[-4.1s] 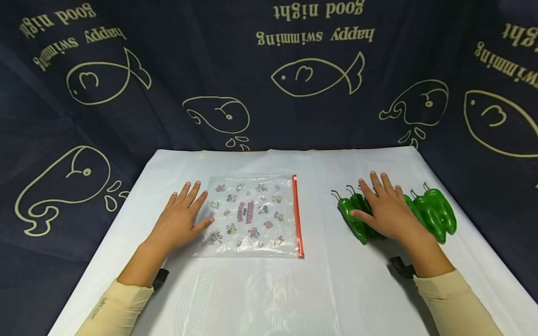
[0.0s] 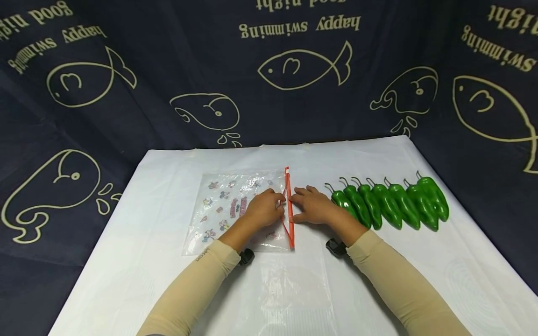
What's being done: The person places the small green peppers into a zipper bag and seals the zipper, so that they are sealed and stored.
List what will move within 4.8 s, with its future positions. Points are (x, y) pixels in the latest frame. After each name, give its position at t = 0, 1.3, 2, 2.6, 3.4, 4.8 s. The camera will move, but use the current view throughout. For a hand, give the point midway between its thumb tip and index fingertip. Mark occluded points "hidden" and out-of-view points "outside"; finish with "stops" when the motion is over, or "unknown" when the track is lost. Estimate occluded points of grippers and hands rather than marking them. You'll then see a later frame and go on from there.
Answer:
left hand: (284, 205) (276, 197) (260, 193) (259, 194) (256, 196) (264, 200)

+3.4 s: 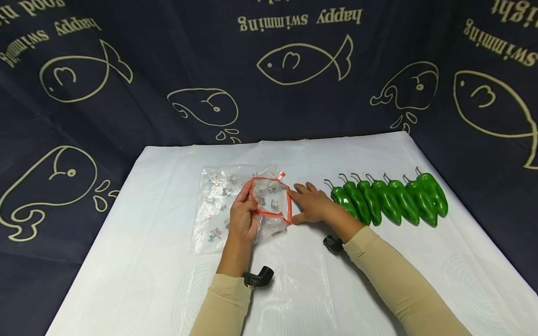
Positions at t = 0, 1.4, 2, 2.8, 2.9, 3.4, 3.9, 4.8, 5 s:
small green pepper: (344, 202) (344, 202) (344, 202) (341, 205) (340, 204) (333, 202) (329, 198) (316, 198) (311, 195)
right hand: (291, 206) (333, 195) (335, 199) (335, 201) (334, 201) (332, 197) (329, 194) (315, 187) (310, 184)

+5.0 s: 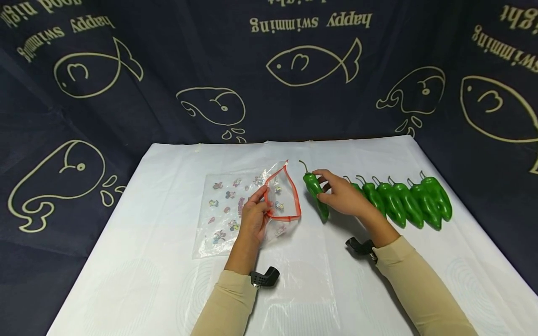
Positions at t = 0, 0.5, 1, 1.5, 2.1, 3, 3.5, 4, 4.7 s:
small green pepper: (317, 195) (304, 189) (291, 190) (287, 198) (283, 203) (279, 205) stops
right hand: (316, 184) (305, 177) (294, 180) (290, 190) (287, 196) (286, 194) (288, 194) (307, 189) (333, 189)

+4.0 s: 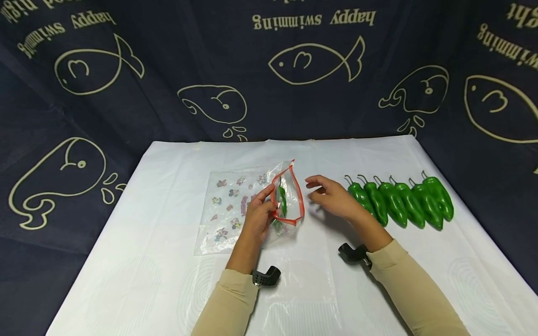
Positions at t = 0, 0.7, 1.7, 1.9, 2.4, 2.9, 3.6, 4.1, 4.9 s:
small green pepper: (362, 200) (362, 200) (362, 200) (362, 200) (360, 201) (354, 200) (352, 202) (341, 200) (316, 193)
right hand: (308, 188) (335, 188) (357, 190) (356, 190) (355, 192) (352, 193) (349, 193) (340, 186) (319, 180)

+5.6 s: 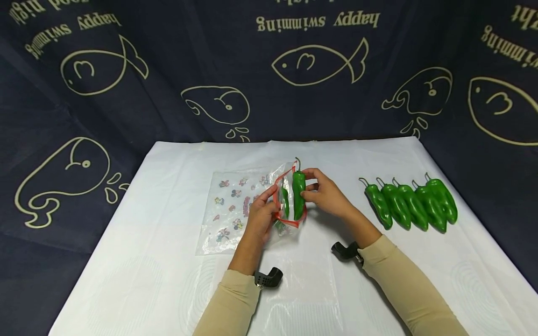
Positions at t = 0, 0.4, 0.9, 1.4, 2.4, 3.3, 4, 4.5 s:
small green pepper: (298, 194) (294, 200) (293, 203) (291, 204) (279, 206) stops
right hand: (301, 183) (297, 192) (297, 197) (295, 196) (287, 196) (302, 193) (332, 190) (361, 188)

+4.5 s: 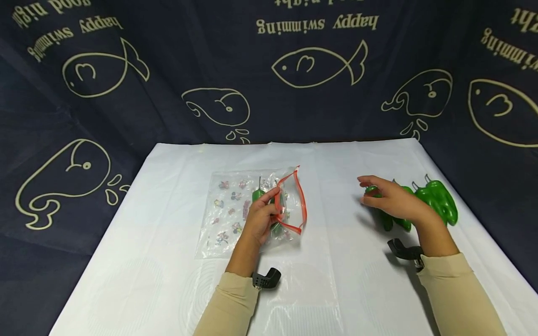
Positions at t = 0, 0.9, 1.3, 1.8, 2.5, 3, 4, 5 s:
small green pepper: (381, 211) (381, 211) (381, 211) (378, 206) (373, 208) (368, 206) (344, 204) (316, 193)
right hand: (361, 190) (376, 196) (375, 196) (374, 197) (369, 198) (366, 195) (349, 193) (322, 182)

